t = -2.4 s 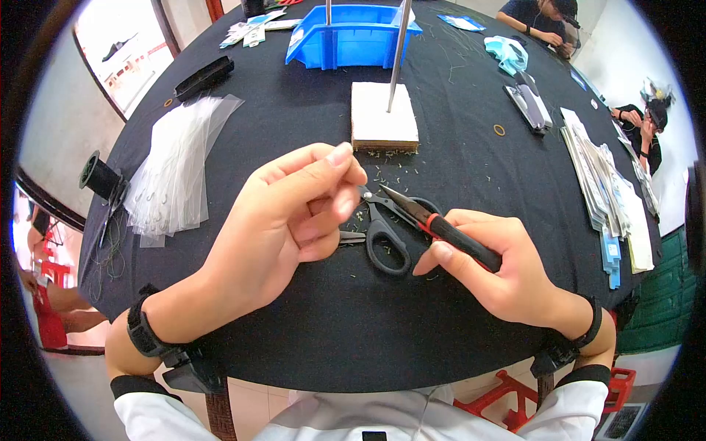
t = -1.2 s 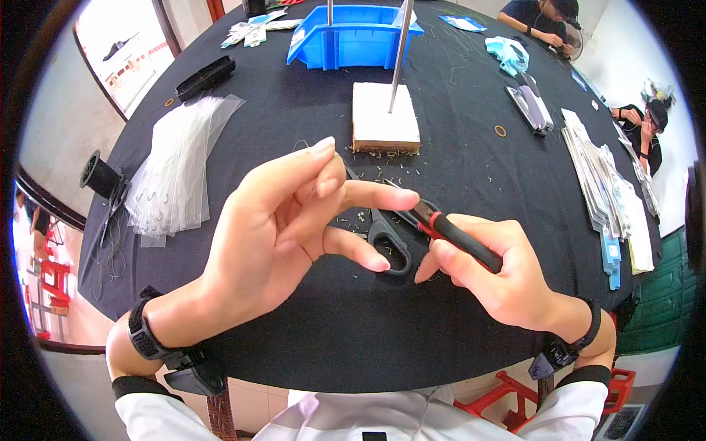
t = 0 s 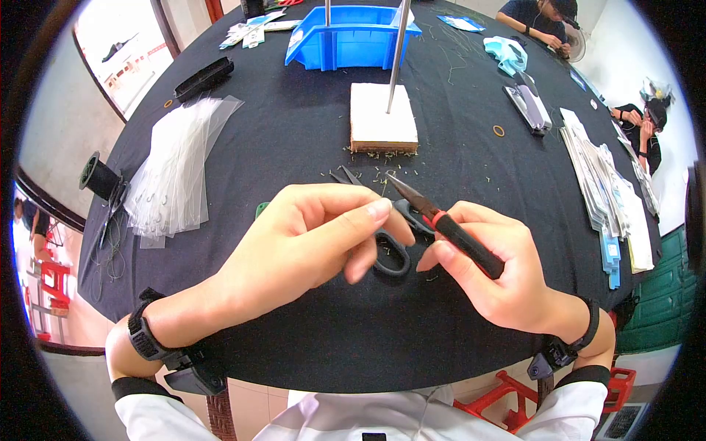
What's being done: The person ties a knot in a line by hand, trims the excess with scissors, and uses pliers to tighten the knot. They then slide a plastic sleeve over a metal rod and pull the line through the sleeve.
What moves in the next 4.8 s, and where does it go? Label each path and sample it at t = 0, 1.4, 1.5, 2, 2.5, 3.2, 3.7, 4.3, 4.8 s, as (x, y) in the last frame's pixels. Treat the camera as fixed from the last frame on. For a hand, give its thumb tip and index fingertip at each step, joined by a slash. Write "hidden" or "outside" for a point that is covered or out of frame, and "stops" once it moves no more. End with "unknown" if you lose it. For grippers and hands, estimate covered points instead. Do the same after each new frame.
red and black needle-nose pliers: (439, 219) (441, 207) (441, 207) (444, 217) (442, 221) (432, 159) stops
black scissors: (393, 229) (393, 229) (393, 229) (393, 229) (393, 229) (393, 229) (393, 229) (378, 216) (399, 218)
thin green fishing line with hooks: (385, 190) (382, 193) (383, 194) (380, 183) (379, 186) (394, 207) (391, 208) (366, 171) (351, 148)
right hand: (436, 254)/(435, 262) (443, 229)/(452, 221) (437, 234)/(449, 225) (433, 251)/(444, 231) (431, 259)/(442, 236) (455, 197)/(469, 171) (406, 212)/(403, 209) (406, 223)/(421, 197) (430, 248)/(451, 220)

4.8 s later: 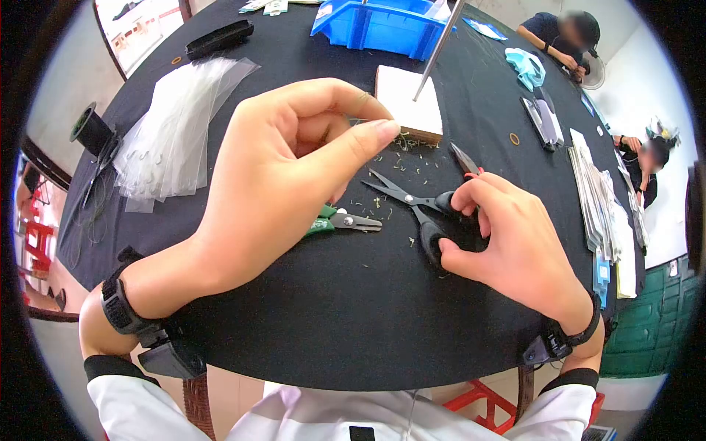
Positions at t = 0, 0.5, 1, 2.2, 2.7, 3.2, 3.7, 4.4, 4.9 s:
black scissors: (422, 209) (453, 172) (443, 192) (436, 196) stops
left hand: (384, 130)/(379, 132) (383, 110)/(385, 129) (377, 99)/(391, 124) (385, 117)/(392, 140) (383, 115)/(392, 136) (380, 118)/(396, 142) (382, 119)/(398, 142) (389, 125)/(401, 144) (389, 129)/(397, 148)
right hand: (449, 245)/(471, 218) (463, 235)/(449, 209) (445, 253)/(437, 212) (437, 244)/(438, 224) (439, 242)/(440, 224) (434, 245)/(441, 227) (441, 240)/(442, 227) (435, 260)/(433, 242) (441, 255)/(434, 237)

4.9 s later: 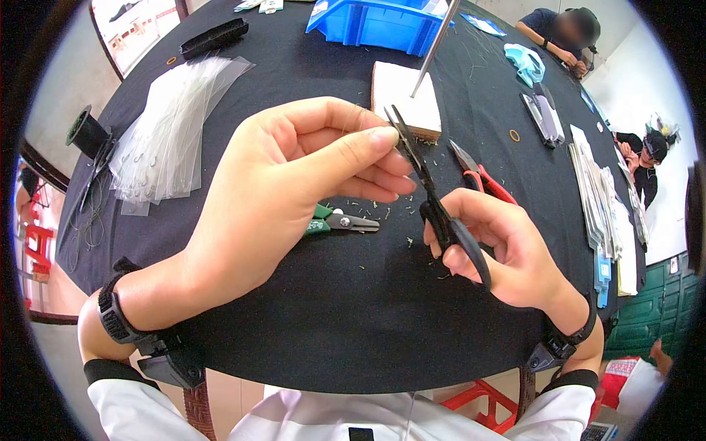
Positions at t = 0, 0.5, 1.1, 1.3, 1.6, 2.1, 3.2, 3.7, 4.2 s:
thin green fishing line with hooks: (398, 135) (398, 134) (394, 130) (395, 130) (394, 132) (393, 133) (429, 174) (444, 120) (456, 96)
left hand: (383, 126)/(391, 147) (383, 125)/(392, 144) (380, 120)/(390, 138) (380, 120)/(390, 138) (379, 122)/(390, 140) (380, 123)/(389, 143) (416, 173)/(415, 165) (339, 51)/(372, 82) (360, 98)/(359, 132)
right hand: (438, 257)/(431, 237) (440, 253)/(432, 239) (442, 251)/(434, 240) (442, 249)/(433, 238) (443, 252)/(434, 240) (440, 250)/(437, 241) (439, 181)/(421, 200) (503, 129)/(496, 145) (545, 103)/(535, 103)

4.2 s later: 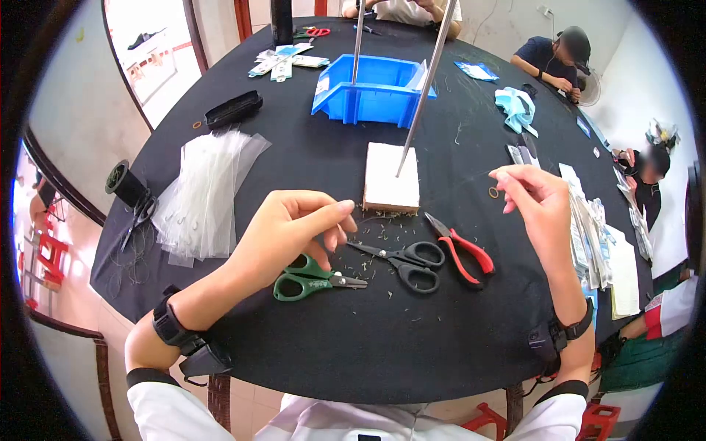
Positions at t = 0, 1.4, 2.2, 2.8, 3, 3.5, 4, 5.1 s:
thin green fishing line with hooks: (419, 191) (375, 160) (433, 221) (429, 221) (427, 220) (429, 225) (428, 225) (437, 212)
left hand: (347, 205)/(349, 224) (252, 98)/(265, 104) (413, 228)/(417, 219) (410, 225)/(419, 212) (409, 226)/(414, 216) (407, 227)/(415, 218) (415, 225)/(416, 225) (430, 206)/(436, 223)
right hand: (502, 178)/(494, 177) (500, 188)/(504, 201) (445, 216)/(442, 239) (435, 212)/(432, 241) (439, 213)/(434, 240) (436, 207)/(436, 238) (443, 213)/(441, 236) (453, 197)/(443, 191)

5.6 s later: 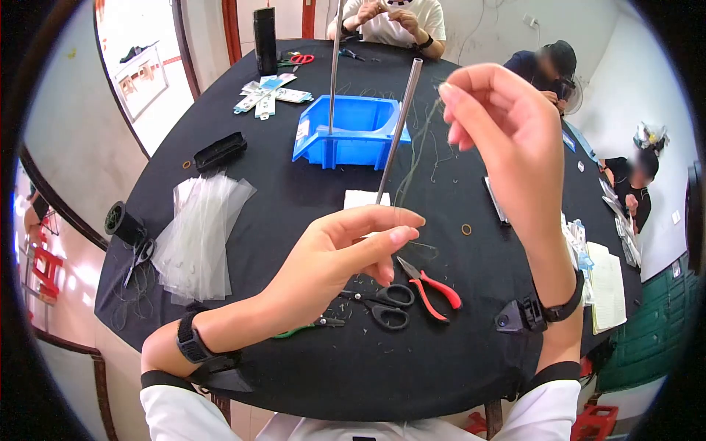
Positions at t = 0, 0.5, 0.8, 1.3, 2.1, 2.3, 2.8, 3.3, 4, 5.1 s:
thin green fishing line with hooks: (414, 165) (409, 164) (411, 171) (403, 173) (400, 179) (398, 178) (399, 181) (398, 179) (396, 182) (405, 186)
left hand: (397, 228)/(411, 230) (394, 227)/(405, 239) (400, 241)/(405, 257) (400, 224)/(404, 244) (392, 220)/(396, 242) (390, 217)/(396, 244) (389, 216)/(402, 246) (386, 205)/(401, 255) (390, 222)/(405, 260) (401, 215)/(405, 232)
right hand: (446, 94)/(443, 96) (433, 64)/(430, 68) (436, 127)/(428, 133) (403, 204)/(393, 207) (404, 201)/(394, 203) (396, 202)/(388, 206) (403, 197)/(380, 203) (401, 207)/(389, 214) (394, 209)/(393, 211) (420, 215)/(414, 201)

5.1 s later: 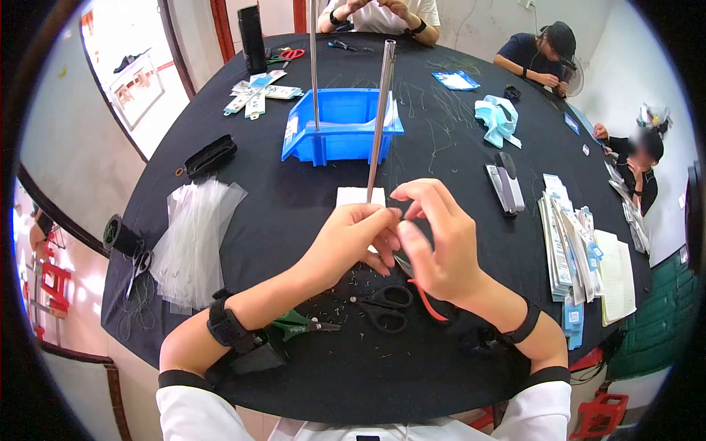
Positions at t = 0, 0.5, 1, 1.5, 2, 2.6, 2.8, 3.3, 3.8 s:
thin green fishing line with hooks: (396, 182) (398, 177) (411, 179) (403, 180) (413, 182) (408, 140) (389, 155) (384, 175) (384, 172)
left hand: (393, 214)/(398, 232) (404, 222)/(409, 255) (406, 206)/(397, 238) (403, 210)/(403, 239) (406, 193)/(405, 200) (403, 25)/(403, 38) (379, 35)/(386, 59) (387, 116)/(379, 115) (381, 104)/(376, 106)
right hand: (411, 215)/(404, 200) (396, 209)/(391, 218) (406, 205)/(398, 214) (409, 198)/(385, 207) (409, 190)/(396, 207) (406, 195)/(403, 202) (392, 202)/(393, 211) (383, 208)/(384, 222) (387, 207)/(387, 215)

